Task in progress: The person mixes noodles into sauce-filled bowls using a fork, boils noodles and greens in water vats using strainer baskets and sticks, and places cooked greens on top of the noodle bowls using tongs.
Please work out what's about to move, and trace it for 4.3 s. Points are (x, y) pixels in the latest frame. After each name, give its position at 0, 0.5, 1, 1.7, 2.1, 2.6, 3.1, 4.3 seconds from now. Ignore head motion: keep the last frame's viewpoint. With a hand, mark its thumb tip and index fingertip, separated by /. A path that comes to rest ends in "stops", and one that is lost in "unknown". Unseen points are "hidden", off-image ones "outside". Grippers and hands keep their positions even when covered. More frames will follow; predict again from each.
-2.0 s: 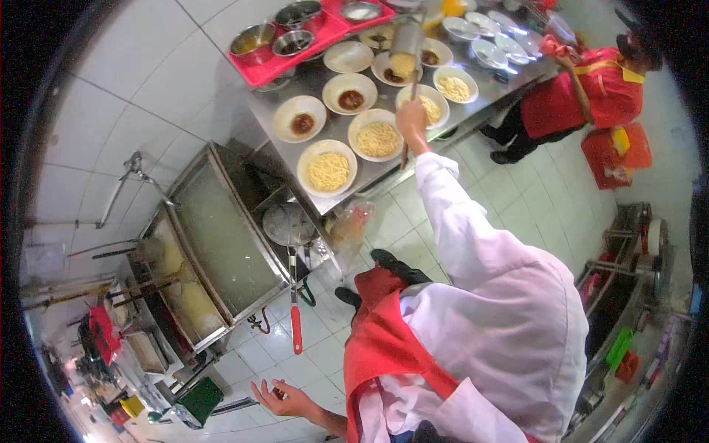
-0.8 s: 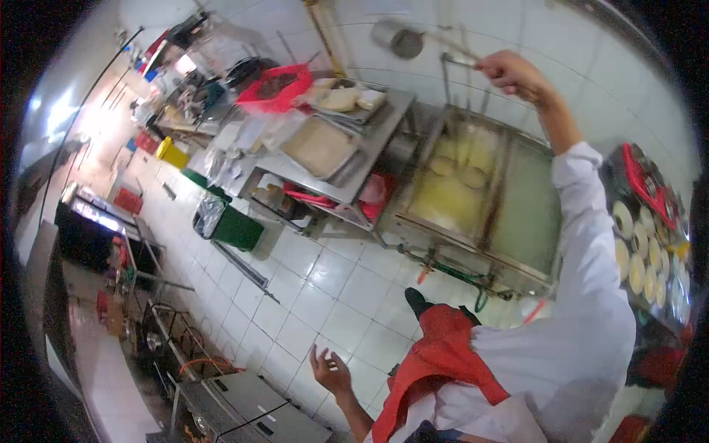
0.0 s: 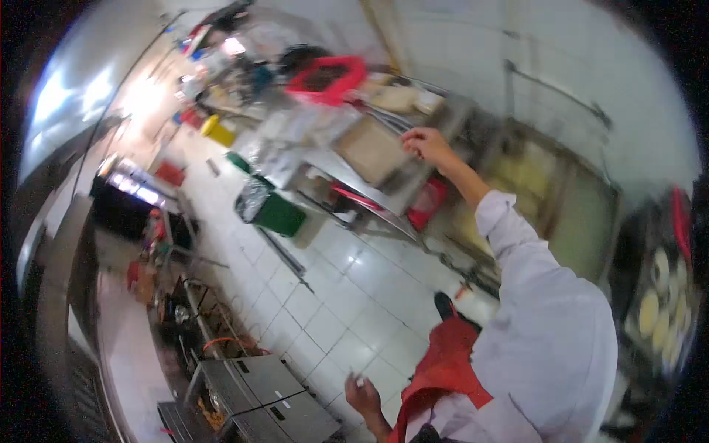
long-handled metal strainer basket: (371, 113) (518, 140) (518, 140) (518, 140) (518, 140) (518, 140) hidden hidden
metal fork: hidden hidden hidden (657, 315) (665, 329) hidden hidden hidden
white mixing bowl: (648, 313) (648, 313) (648, 313) (651, 314) (655, 322) (667, 345) hidden hidden
portion of yellow noodles: (647, 315) (647, 315) (647, 315) (648, 314) (654, 323) (668, 352) hidden hidden
left hand: (365, 377)/(360, 373) (519, 363)/(522, 353) (643, 347)/(641, 347) (647, 316)/(640, 311) (650, 315)/(645, 311) (671, 329)/(668, 329) unknown
right hand: (405, 142)/(401, 138) (635, 320)/(633, 314) (670, 244)/(667, 250) (661, 318)/(662, 317) (668, 328)/(669, 328) unknown

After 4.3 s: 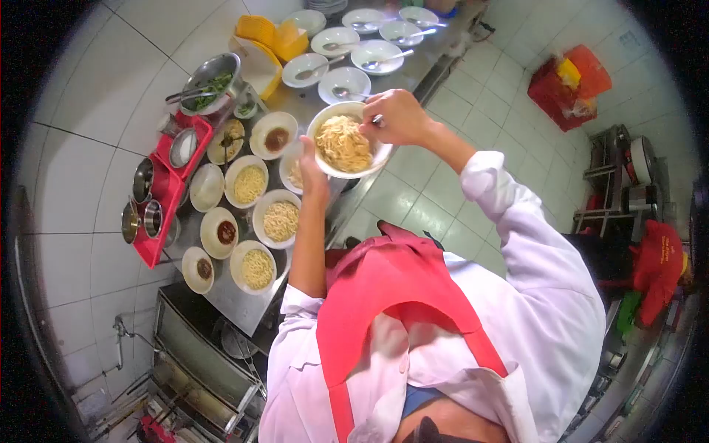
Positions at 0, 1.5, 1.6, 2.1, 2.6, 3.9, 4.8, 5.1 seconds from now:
metal fork: (367, 124) (350, 38) (344, 51) (338, 42) (344, 56) (361, 69) (351, 68) (247, 245)
white mixing bowl: (349, 140) (326, 83) (334, 77) (316, 90) (320, 79) (326, 56) (211, 221) (223, 313)
portion of yellow noodles: (343, 144) (333, 74) (332, 75) (324, 81) (333, 84) (347, 82) (338, 91) (338, 91)
left hand: (297, 138)/(317, 131) (292, 83)/(306, 82) (293, 78)/(307, 76) (281, 91)/(293, 91) (307, 66)/(300, 68) (327, 55)/(309, 53) (198, 247)/(202, 245) (222, 334)/(228, 333)
right hand: (370, 118)/(380, 114) (353, 36)/(359, 33) (348, 44)/(353, 42) (340, 44)/(345, 40) (353, 48)/(353, 46) (364, 68)/(364, 70) (350, 68)/(355, 68) (250, 227)/(253, 223)

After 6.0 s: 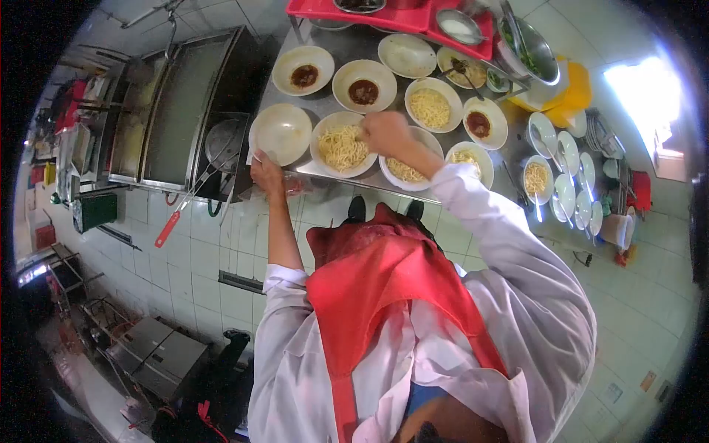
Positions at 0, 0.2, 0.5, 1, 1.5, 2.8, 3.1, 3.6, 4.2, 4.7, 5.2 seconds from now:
metal fork: (359, 136) (375, 132) (365, 135) (373, 133) (384, 132) (568, 144) (580, 159) (580, 173) (590, 188) (609, 185) (595, 140)
white mixing bowl: (343, 145) (343, 145) (343, 145) (345, 144) (343, 148) (503, 124) (524, 135) (523, 146) (546, 157) (562, 152) (546, 121)
portion of yellow noodles: (342, 147) (343, 147) (340, 146) (340, 148) (346, 151) (525, 130) (544, 142) (541, 152) (562, 167) (584, 166) (574, 132)
left hand: (259, 146)/(260, 147) (261, 142)/(262, 142) (260, 138)/(262, 140) (310, 150)/(320, 151) (312, 147)/(315, 136) (491, 87)/(496, 98) (520, 95)/(523, 108) (521, 110)/(524, 121) (549, 121)/(549, 135) (568, 125)/(565, 136) (549, 97)/(544, 101)
right hand: (375, 127)/(378, 125) (385, 121)/(385, 121) (373, 131)/(375, 129) (379, 125)/(383, 125) (404, 122)/(409, 120) (575, 147)/(580, 152) (584, 160)/(590, 165) (588, 183)/(594, 191) (594, 189)/(598, 198) (610, 186)/(612, 193) (599, 144)/(600, 145)

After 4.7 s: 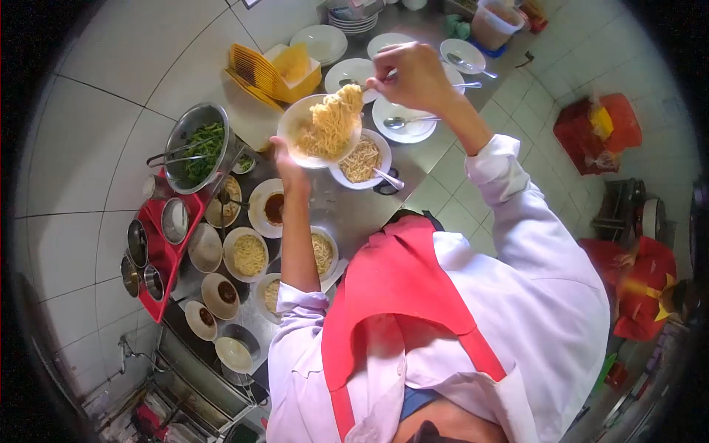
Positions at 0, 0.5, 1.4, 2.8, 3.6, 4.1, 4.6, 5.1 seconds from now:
metal fork: (366, 89) (313, 70) (321, 101) (271, 281) (285, 296) (273, 299) (278, 292) (282, 298)
white mixing bowl: (319, 131) (283, 133) (287, 116) (253, 347) (255, 333) stops
white mixing bowl: (274, 297) (274, 297) (274, 297) (274, 297) (274, 297) (274, 297) (278, 299) (286, 304)
portion of yellow noodles: (331, 121) (296, 108) (313, 124) stops
portion of yellow noodles: (274, 296) (274, 296) (274, 296) (274, 296) (274, 309) (272, 316) (280, 299) (289, 304)
left hand: (273, 132)/(298, 122) (244, 141)/(257, 133) (286, 119)/(265, 114) (250, 366)/(250, 357) (248, 352)/(251, 342) (264, 350)/(275, 335) (276, 319)/(284, 309) (272, 320)/(269, 311)
right hand: (368, 86)/(381, 82) (319, 63)/(324, 57) (325, 93)/(324, 91) (271, 276)/(273, 270) (289, 286)/(288, 283) (275, 288)/(278, 284) (283, 285)/(284, 280) (281, 291)/(283, 286)

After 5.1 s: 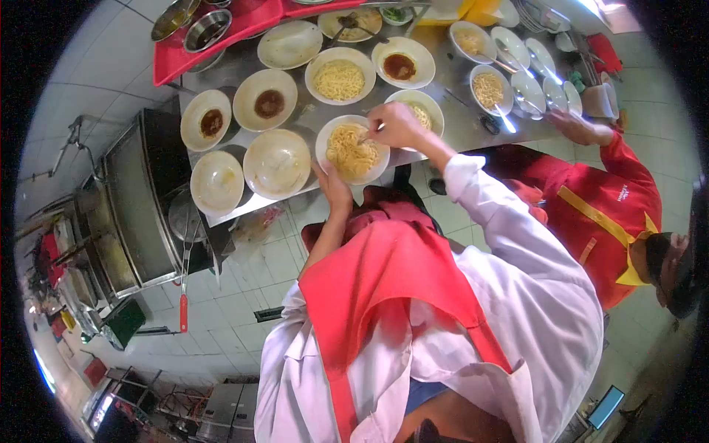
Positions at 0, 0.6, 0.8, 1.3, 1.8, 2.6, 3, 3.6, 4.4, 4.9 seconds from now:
metal fork: (368, 135) (425, 77) (451, 77) (517, 77) (517, 84) (556, 109) (575, 102) (559, 99) (584, 110) (600, 94)
white mixing bowl: (352, 150) (365, 106) (402, 97) (435, 83) (465, 84) (501, 101) (506, 89) (516, 86) (536, 91) (553, 84)
portion of yellow noodles: (352, 152) (367, 103) (405, 100) (454, 80) (471, 82) (515, 101) (528, 89) (529, 86) (555, 96) (579, 87)
left hand: (322, 156)/(315, 149) (320, 96)/(333, 89) (351, 79)/(363, 77) (403, 50)/(419, 59) (429, 46)/(435, 56) (487, 61)/(477, 68) (495, 47)/(494, 58) (507, 46)/(501, 54) (527, 52)/(523, 60) (556, 52)/(547, 61)
right hand: (375, 126)/(382, 123) (450, 74)/(460, 73) (457, 77)/(469, 76) (529, 79)/(540, 84) (518, 86)/(528, 91) (561, 110)/(568, 116) (580, 103)/(587, 111) (578, 105)/(586, 111) (590, 111)/(596, 118) (605, 98)/(610, 107)

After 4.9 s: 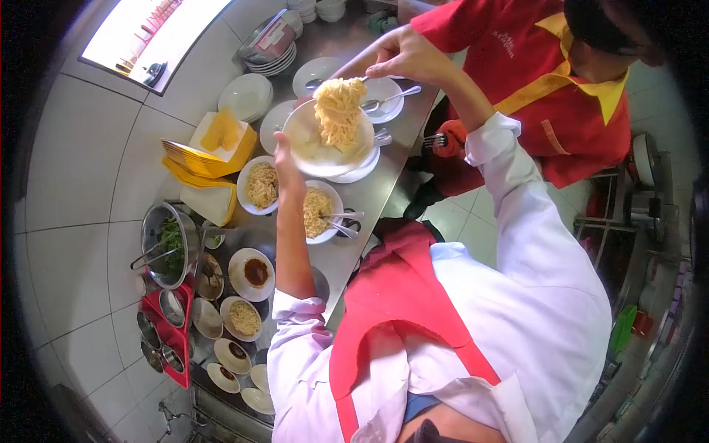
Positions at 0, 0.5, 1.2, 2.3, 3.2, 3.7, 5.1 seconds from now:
metal fork: (360, 80) (387, 72) (387, 89) (291, 297) (298, 315) (301, 306) (296, 310)
white mixing bowl: (329, 137) (353, 115) (351, 90) (271, 363) (284, 354) (284, 350) (283, 347)
portion of yellow noodles: (339, 111) (365, 97) (377, 95) (363, 112) stops
left hand: (275, 131)/(297, 126) (325, 88)/(329, 103) (346, 71)/(335, 66) (269, 387)/(266, 375) (280, 374)/(276, 364) (279, 370)/(281, 358) (293, 369)/(305, 353)
right hand: (371, 71)/(391, 68) (393, 64)/(395, 61) (404, 84)/(402, 81) (294, 283)/(294, 280) (298, 304)/(300, 301) (304, 298)/(306, 293) (298, 305)/(300, 301)

